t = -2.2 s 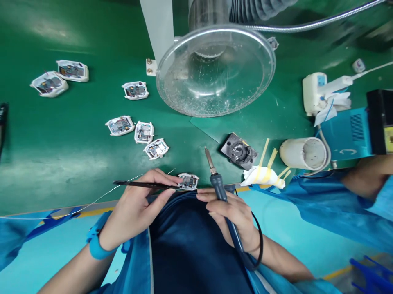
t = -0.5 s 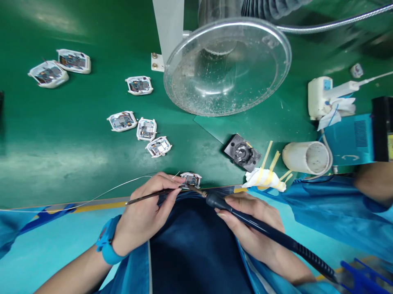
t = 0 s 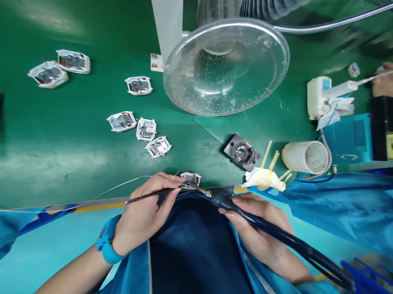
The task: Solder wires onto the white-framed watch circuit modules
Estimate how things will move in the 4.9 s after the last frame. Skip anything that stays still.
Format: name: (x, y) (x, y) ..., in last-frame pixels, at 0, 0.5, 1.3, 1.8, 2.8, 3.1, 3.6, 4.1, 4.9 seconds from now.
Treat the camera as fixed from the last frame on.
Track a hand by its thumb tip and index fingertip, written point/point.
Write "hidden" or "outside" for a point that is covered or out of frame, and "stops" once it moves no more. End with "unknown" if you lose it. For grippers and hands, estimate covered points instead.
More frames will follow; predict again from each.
blue soldering iron: (249, 217) (219, 190) (228, 169) (226, 163) (208, 190) (201, 184) (188, 167) (250, 212) (233, 216)
black tweezers: (154, 194) (152, 199) (203, 155) (199, 154) (209, 158) stops
thin solder wire: (101, 194) (84, 206) (47, 162) (26, 138) (81, 217) (77, 201) (83, 204) (82, 198) (84, 195)
white-framed watch module: (190, 180) (189, 178) (106, 46) (52, 2) stops
white-framed watch module: (73, 61) (73, 61) (61, 53) (51, 47) (182, 172) (182, 168) (175, 168) (183, 178) (182, 178)
left hand: (176, 189)/(181, 188) (182, 193)/(185, 193) (115, 64)/(101, 56) (72, 36)/(56, 38) (180, 202)/(188, 198) (168, 179)/(169, 184) (161, 181)/(162, 186) (169, 185)/(172, 194) (171, 185)/(172, 194)
right hand: (227, 212)/(223, 207) (201, 207)/(198, 209) (218, 174)/(211, 174) (221, 170)/(210, 168) (200, 204)/(189, 202) (184, 194)/(186, 191) (179, 179)/(175, 176) (231, 214)/(233, 201) (210, 209)/(207, 209)

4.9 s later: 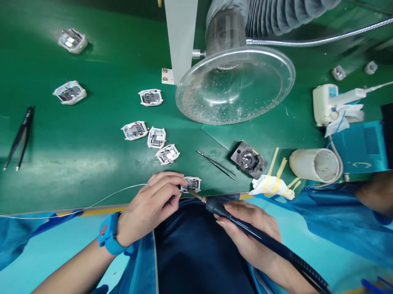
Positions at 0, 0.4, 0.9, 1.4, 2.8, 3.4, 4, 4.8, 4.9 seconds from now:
blue soldering iron: (243, 225) (245, 226) (243, 230) (254, 196) (207, 193) (210, 192) stops
black tweezers: (216, 164) (216, 164) (216, 164) (216, 164) hidden (150, 192) (143, 192) (151, 199) (153, 199)
thin solder wire: (101, 200) (104, 200) (105, 199) (98, 207) (46, 242) (91, 220) (99, 214) (105, 205) (107, 204)
left hand: (179, 192)/(181, 201) (179, 192)/(182, 200) (180, 191)/(183, 197) (154, 180)/(166, 173) (159, 198)/(164, 195) (173, 192)/(171, 193) (172, 191)/(170, 191) (176, 192)/(177, 196) (177, 192)/(178, 195)
right hand: (219, 217)/(215, 216) (221, 218)/(217, 217) (218, 218)/(214, 216) (233, 199)/(230, 194) (187, 208)/(188, 216) (195, 202)/(191, 206) (195, 202)/(194, 209) stops

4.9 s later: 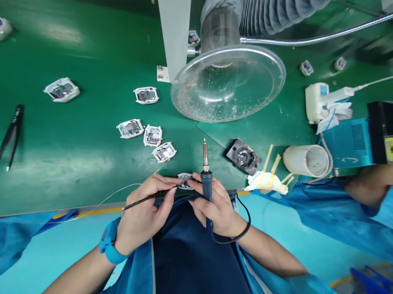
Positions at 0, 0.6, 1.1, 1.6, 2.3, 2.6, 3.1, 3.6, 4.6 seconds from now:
blue soldering iron: (208, 191) (215, 198) (228, 203) (243, 217) (239, 215) (247, 214) (208, 197) (204, 198) (202, 196)
black tweezers: (150, 197) (148, 194) (151, 194) (151, 195) (152, 195) (151, 195) (141, 189) (147, 190) (143, 192)
thin solder wire: (103, 203) (103, 202) (102, 201) (104, 199) (105, 198) (104, 200) (94, 210) (75, 224) (97, 210)
left hand: (174, 189)/(175, 192) (172, 189)/(174, 190) (174, 188)/(175, 190) (174, 189)/(176, 191) (174, 189)/(176, 191) (174, 189)/(176, 191) (167, 187)/(167, 189) (166, 188)/(168, 189) (170, 187)/(170, 188)
right hand: (193, 202)/(191, 208) (199, 221)/(194, 212) (219, 223)/(217, 186) (221, 209)/(218, 207) (213, 206)/(210, 210) (229, 212)/(224, 201) (196, 207)/(193, 209) (189, 212)/(188, 212) (188, 206)/(187, 208)

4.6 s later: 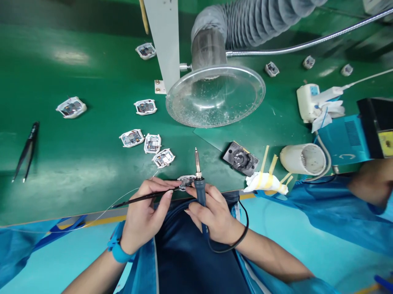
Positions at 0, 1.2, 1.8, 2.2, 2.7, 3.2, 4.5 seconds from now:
blue soldering iron: (201, 198) (245, 212) (239, 218) (236, 218) (246, 214) (209, 194) (245, 183)
black tweezers: (144, 197) (151, 201) (153, 202) (154, 202) (153, 202) (164, 203) (213, 168)
thin solder wire: (103, 214) (112, 204) (113, 203) (113, 203) (113, 202) (109, 206) hidden
white-framed watch module: (187, 183) (189, 184) (189, 184) (189, 184) (188, 184) (190, 178) (115, 54)
left hand: (170, 191)/(170, 192) (175, 191)/(175, 194) (176, 191)/(176, 194) (176, 190)/(176, 194) (176, 191)/(176, 195) (188, 202)/(187, 199) unknown
right hand: (188, 209)/(187, 211) (229, 214)/(233, 200) (213, 211)/(213, 212) (212, 211)/(211, 210) (228, 208)/(221, 207) (198, 210)/(192, 212) (231, 184)/(230, 184)

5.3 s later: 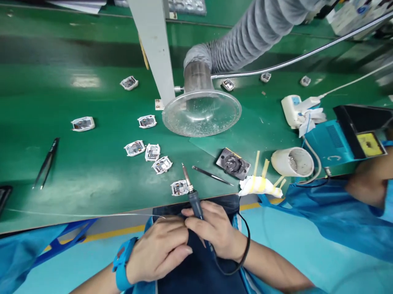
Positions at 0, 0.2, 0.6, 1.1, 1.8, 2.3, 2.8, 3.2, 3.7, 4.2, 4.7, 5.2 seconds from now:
blue soldering iron: (198, 211) (204, 205) (200, 189) (233, 205) (232, 217) (230, 219) (233, 215) (230, 218) (230, 219) (229, 184) (205, 199) (196, 186)
black tweezers: (212, 175) (212, 175) (212, 175) (212, 175) (212, 175) (212, 175) (212, 175) (212, 175) (212, 175) (207, 174) (170, 213) (136, 203)
thin solder wire: (101, 216) (108, 221) (103, 214) (114, 205) (116, 195) (115, 190) (117, 197) (118, 195) (117, 197) (105, 208) (92, 211) (82, 222)
left hand: (190, 240)/(185, 253) (175, 214)/(182, 215) (173, 200)/(173, 204) (177, 199)/(178, 206) (178, 196)/(179, 205) (177, 194)/(179, 200) (176, 197)/(177, 203) (177, 196)/(179, 202) (177, 195)/(178, 199) (154, 196)/(167, 204) (172, 213)/(178, 210) (158, 197)/(161, 194)
right hand: (194, 229)/(183, 225) (196, 218)/(188, 219) (182, 201)/(183, 194) (221, 209)/(222, 194) (209, 211)/(208, 213) (208, 213)/(208, 215) (216, 209)/(214, 213) (209, 210)/(209, 215) (211, 213)/(209, 214) (217, 188)/(213, 190) (188, 213)/(193, 222) (188, 199)/(182, 204)

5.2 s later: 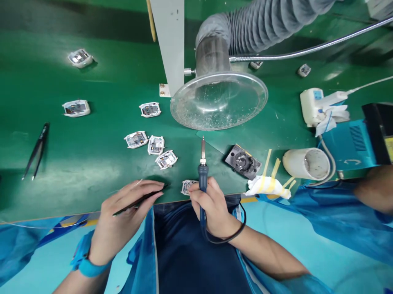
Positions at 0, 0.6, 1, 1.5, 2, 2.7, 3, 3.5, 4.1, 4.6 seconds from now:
blue soldering iron: (203, 184) (213, 191) (207, 195) (211, 194) (211, 194) (238, 206) (246, 220) (241, 221) (247, 218) (212, 205)
black tweezers: (139, 202) (154, 196) (155, 197) (152, 197) (152, 198) (154, 203) (155, 203) (154, 202) (155, 203) (148, 201)
thin solder wire: (77, 223) (110, 206) (113, 203) (116, 201) (117, 201) (118, 199) (119, 198) (119, 198) (120, 198) (116, 201)
left hand: (162, 195)/(166, 192) (176, 195)/(177, 194) (176, 194)/(178, 195) (174, 195)/(175, 195) (175, 195)/(176, 195) (176, 195)/(178, 198) (176, 196)/(178, 198) (176, 196)/(178, 198) (177, 195)/(179, 198) (172, 196)/(172, 198)
right hand: (193, 196)/(187, 202) (200, 201)/(198, 208) (196, 206)/(194, 211) (199, 205)/(198, 210) (199, 205)/(198, 210) (230, 218)/(232, 195) (228, 218)/(226, 214) (216, 214)/(215, 217) (227, 212)/(223, 215) (201, 219)/(199, 218)

